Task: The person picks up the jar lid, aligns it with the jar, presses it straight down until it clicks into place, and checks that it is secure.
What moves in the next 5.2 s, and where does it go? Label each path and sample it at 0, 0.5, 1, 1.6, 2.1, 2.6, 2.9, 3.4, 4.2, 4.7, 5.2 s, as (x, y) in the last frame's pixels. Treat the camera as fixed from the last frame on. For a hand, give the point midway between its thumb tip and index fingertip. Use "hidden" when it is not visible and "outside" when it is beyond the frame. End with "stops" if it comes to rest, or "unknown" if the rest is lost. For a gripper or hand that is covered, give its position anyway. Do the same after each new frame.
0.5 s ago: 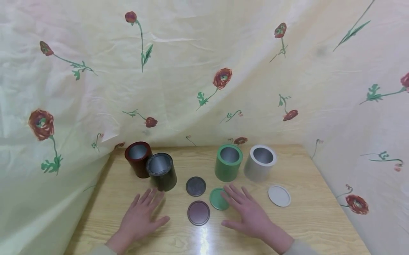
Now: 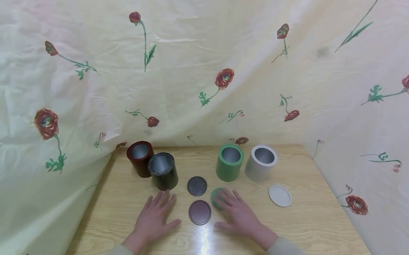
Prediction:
dark red round lid: (199, 212) (199, 212) (199, 212) (199, 212) (199, 212) (200, 213) (200, 213) (200, 210) (198, 198) (192, 183) (185, 172)
right hand: (221, 211) (217, 212) (215, 211) (214, 211) (213, 211) (212, 213) (212, 213) (212, 210) (212, 198) (206, 183) (198, 172)

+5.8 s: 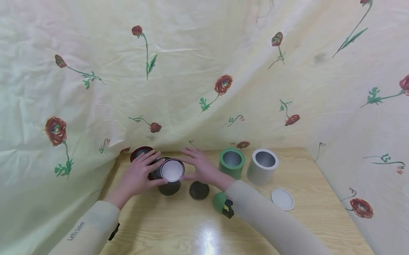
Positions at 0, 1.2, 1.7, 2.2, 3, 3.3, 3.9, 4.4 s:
dark red round lid: (172, 170) (154, 159) (151, 156) (147, 159) (145, 162) (145, 161) (145, 157) (144, 155)
left hand: (171, 171) (153, 162) (150, 159) (147, 161) (144, 165) (145, 164) (144, 159) (145, 158)
right hand: (185, 169) (166, 158) unknown

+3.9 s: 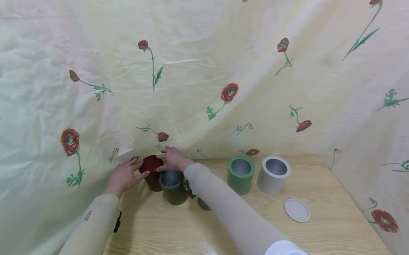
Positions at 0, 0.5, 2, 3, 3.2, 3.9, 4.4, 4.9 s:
left hand: (152, 167) (153, 166) (155, 168) (165, 160) (169, 160) (189, 169) (205, 175) (220, 186)
right hand: (163, 163) (162, 161) (161, 163) (181, 162) (186, 162) (210, 173) (227, 182) (238, 190)

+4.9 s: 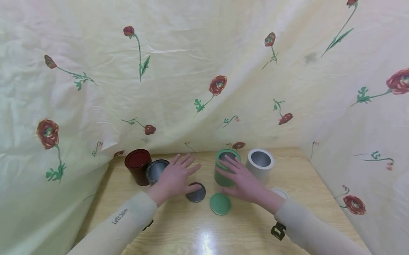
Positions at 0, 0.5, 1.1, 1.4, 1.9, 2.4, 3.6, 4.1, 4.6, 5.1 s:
green round lid: (220, 204) (220, 204) (220, 204) (220, 204) (220, 204) (220, 204) (216, 203) (217, 204) (216, 200) (216, 195)
left hand: (207, 176) (215, 187) (216, 194) (218, 197) (219, 199) (220, 202) (221, 205) (221, 203) (220, 199) (221, 194)
right hand: (224, 180) (231, 191) (235, 201) (235, 202) (233, 203) (232, 205) (232, 206) (233, 204) (232, 200) (233, 197)

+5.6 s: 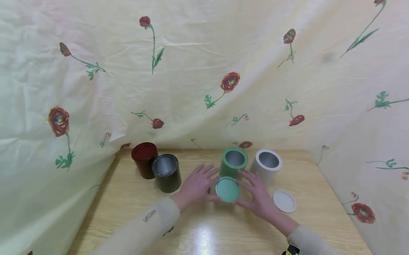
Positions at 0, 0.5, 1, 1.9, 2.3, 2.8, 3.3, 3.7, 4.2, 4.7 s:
green round lid: (228, 190) (228, 181) (231, 170) (236, 158) stops
left hand: (228, 189) (228, 181) (231, 170) (236, 158) stops
right hand: (241, 192) (243, 183) (244, 173) (249, 159) stops

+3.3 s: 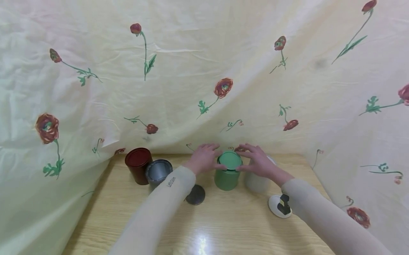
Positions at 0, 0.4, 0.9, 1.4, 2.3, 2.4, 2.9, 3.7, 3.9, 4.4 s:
left hand: (231, 160) (231, 161) (230, 162) (230, 161) (233, 161) (233, 161) (233, 160) (231, 160) (228, 161) (218, 168)
right hand: (244, 161) (242, 162) (243, 162) (243, 162) (239, 161) (239, 161) (239, 160) (240, 160) (240, 161) (234, 171)

